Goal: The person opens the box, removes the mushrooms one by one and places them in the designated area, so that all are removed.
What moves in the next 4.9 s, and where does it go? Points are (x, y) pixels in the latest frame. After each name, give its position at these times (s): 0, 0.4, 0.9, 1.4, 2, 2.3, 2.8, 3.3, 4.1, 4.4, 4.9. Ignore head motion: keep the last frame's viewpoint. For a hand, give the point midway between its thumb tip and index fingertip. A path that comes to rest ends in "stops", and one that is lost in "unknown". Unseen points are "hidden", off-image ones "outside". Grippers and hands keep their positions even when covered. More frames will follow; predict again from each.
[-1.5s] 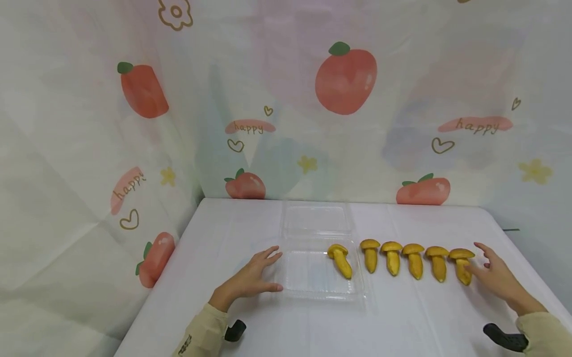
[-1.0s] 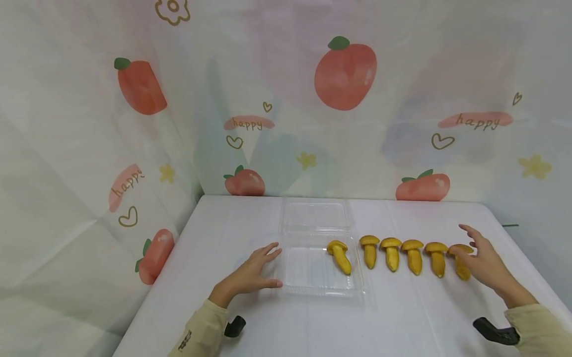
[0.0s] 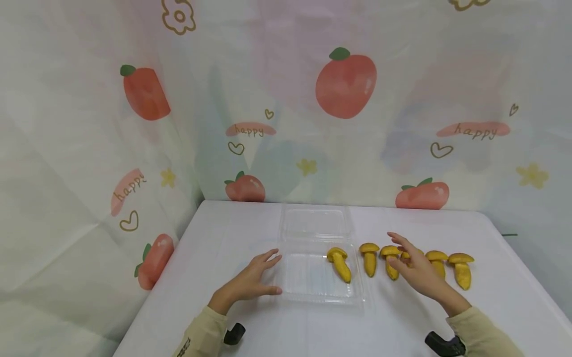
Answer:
yellow mushroom: (340, 264) (340, 264) (340, 264) (340, 264) (340, 264) (338, 261) (338, 262) (338, 262) (339, 253) (338, 256) (344, 252)
right hand: (395, 245) (378, 247) (366, 250) (351, 255) (345, 261) (344, 263) (343, 267) (343, 268) (345, 250) (344, 250) (351, 247)

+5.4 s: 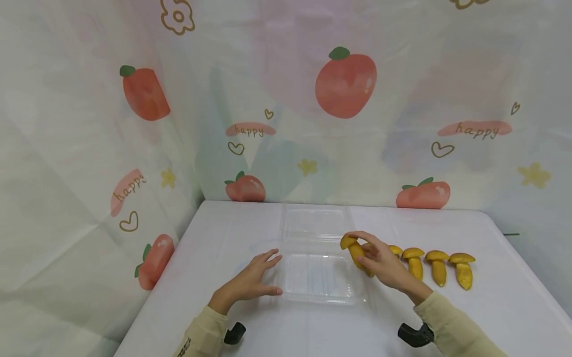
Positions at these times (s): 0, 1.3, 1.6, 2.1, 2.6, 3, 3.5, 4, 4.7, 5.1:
yellow mushroom: (356, 252) (399, 248) (410, 247) (428, 247) (443, 249) (458, 249) (472, 250) (483, 255) (496, 266) (493, 272)
right hand: (361, 244) (405, 243) (417, 242) (435, 241) (448, 241) (462, 241) (477, 240) (490, 242) (509, 255) (507, 264)

